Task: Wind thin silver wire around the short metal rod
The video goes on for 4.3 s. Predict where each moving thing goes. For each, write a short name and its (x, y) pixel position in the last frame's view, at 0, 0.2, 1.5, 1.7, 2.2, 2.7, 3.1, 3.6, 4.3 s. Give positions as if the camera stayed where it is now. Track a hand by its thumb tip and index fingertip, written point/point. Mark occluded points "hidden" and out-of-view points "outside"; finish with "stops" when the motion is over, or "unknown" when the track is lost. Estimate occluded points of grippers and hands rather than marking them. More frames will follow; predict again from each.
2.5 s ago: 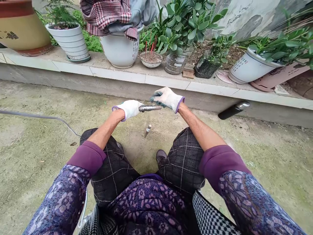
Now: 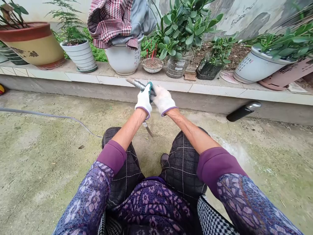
short metal rod wound with silver wire: (140, 86) (149, 81) (147, 91) (151, 89) (147, 95) (154, 111) (153, 94) (154, 85) (176, 71)
thin dark rod with small wire coil: hidden (151, 125) (145, 121) (139, 117) (147, 130) (148, 127) (149, 124) (141, 119) (128, 132)
right hand: (152, 97)/(150, 91) (157, 91)/(156, 88) (155, 100)/(153, 94) (156, 97)/(155, 95) (155, 104)/(154, 106) (161, 116)/(162, 115) (159, 102)/(160, 101) (156, 97)/(159, 98) (175, 83)/(174, 86)

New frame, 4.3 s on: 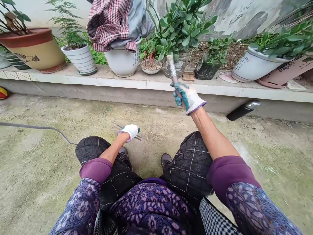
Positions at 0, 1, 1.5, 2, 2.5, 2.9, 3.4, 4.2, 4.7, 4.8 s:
short metal rod wound with silver wire: (174, 72) (151, 88) (141, 122) (144, 98) (139, 108) (144, 118) (144, 89) (150, 110) (140, 99) (141, 107)
thin dark rod with small wire coil: (128, 133) (137, 140) (127, 149) (135, 144) (132, 132) (134, 133) (128, 144) (135, 135) (135, 139) (132, 141)
left hand: (140, 133)/(139, 134) (139, 113)/(141, 114) (132, 115)/(135, 115) (140, 110)/(142, 111) (137, 111)/(138, 112) (138, 118)/(139, 119) (138, 106)/(142, 106) (143, 114)/(146, 115) (142, 110)/(144, 111) (143, 114)/(143, 116)
right hand: (172, 83)/(172, 86) (155, 96)/(156, 97) (150, 126)/(150, 125) (152, 105)/(152, 104) (149, 114)/(150, 115) (153, 120)/(154, 120) (150, 99)/(150, 98) (156, 114)/(157, 114) (148, 107)/(151, 108) (150, 115)/(151, 116)

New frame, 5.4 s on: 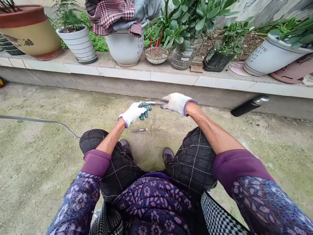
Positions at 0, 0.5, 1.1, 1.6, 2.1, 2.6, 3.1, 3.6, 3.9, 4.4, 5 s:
short metal rod wound with silver wire: (154, 103) (145, 102) (153, 100) (147, 103) (156, 105) (148, 93) (155, 110) (148, 89) (149, 114) (151, 102) (143, 99)
thin dark rod with small wire coil: (139, 130) (128, 133) (136, 129) (138, 134) (139, 130) (142, 132) (137, 126) (144, 134) (146, 127) (136, 132) (136, 134)
left hand: (149, 110)/(150, 110) (147, 105)/(147, 106) (150, 108)/(151, 108) (149, 105)/(148, 106) (148, 108)/(149, 108) (149, 105)/(149, 105) (147, 110)/(149, 110) (149, 106)/(150, 106) (145, 108)/(146, 108) (146, 109)/(148, 108) (143, 105)/(142, 107)
right hand: (162, 108)/(163, 107) (157, 111)/(157, 110) (163, 105)/(163, 104) (159, 111)/(160, 109) (164, 110)/(165, 109) (157, 105)/(159, 104) (163, 114)/(164, 113) (155, 100)/(159, 100) (161, 118)/(161, 117) (159, 106)/(160, 107) (151, 107)/(152, 108)

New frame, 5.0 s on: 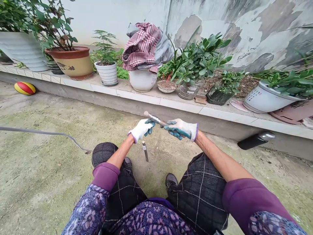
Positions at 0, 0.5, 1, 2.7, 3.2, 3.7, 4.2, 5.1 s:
short metal rod wound with silver wire: (156, 120) (158, 122) (163, 107) (166, 125) (164, 128) (167, 130) (164, 117) (164, 116)
thin dark rod with small wire coil: (145, 151) (145, 152) (151, 150) (149, 149) (150, 154) (149, 151) (154, 148) (158, 148)
left hand: (155, 125)/(154, 126) (163, 125)/(161, 125) (159, 122)/(162, 123) (163, 134)/(162, 134) (159, 130)/(159, 129) (162, 134)/(163, 133) (158, 129)/(160, 127) (160, 130)/(160, 128)
right hand: (163, 128)/(162, 129) (165, 131)/(164, 128) (167, 116)/(167, 116) (174, 131)/(174, 130) (171, 135)/(170, 134) (173, 134)/(174, 133) (169, 126)/(169, 125) (169, 125)/(170, 124)

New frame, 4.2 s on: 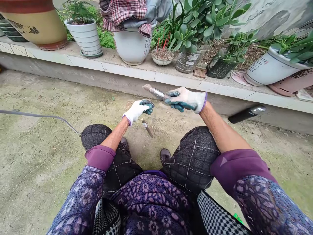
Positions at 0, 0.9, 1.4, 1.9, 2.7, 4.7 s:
thin dark rod with small wire coil: (147, 128) (151, 128) (149, 123) (146, 118) (146, 132) (149, 128)
left hand: (151, 108)/(153, 106) (153, 108)/(153, 106) (152, 113)/(154, 112) (154, 109)/(155, 108) (152, 105)/(153, 106) (159, 114)/(160, 112)

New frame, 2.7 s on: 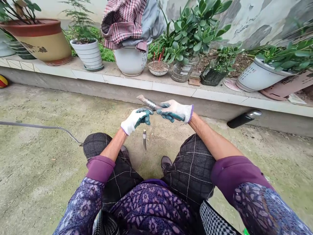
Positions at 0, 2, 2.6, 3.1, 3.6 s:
short metal rod wound with silver wire: (151, 104) hidden (158, 119) (162, 110) (158, 112)
left hand: (150, 114)/(151, 114) (158, 122)/(158, 120) (155, 116)/(156, 115) (157, 116)/(159, 117) (154, 113)/(155, 113)

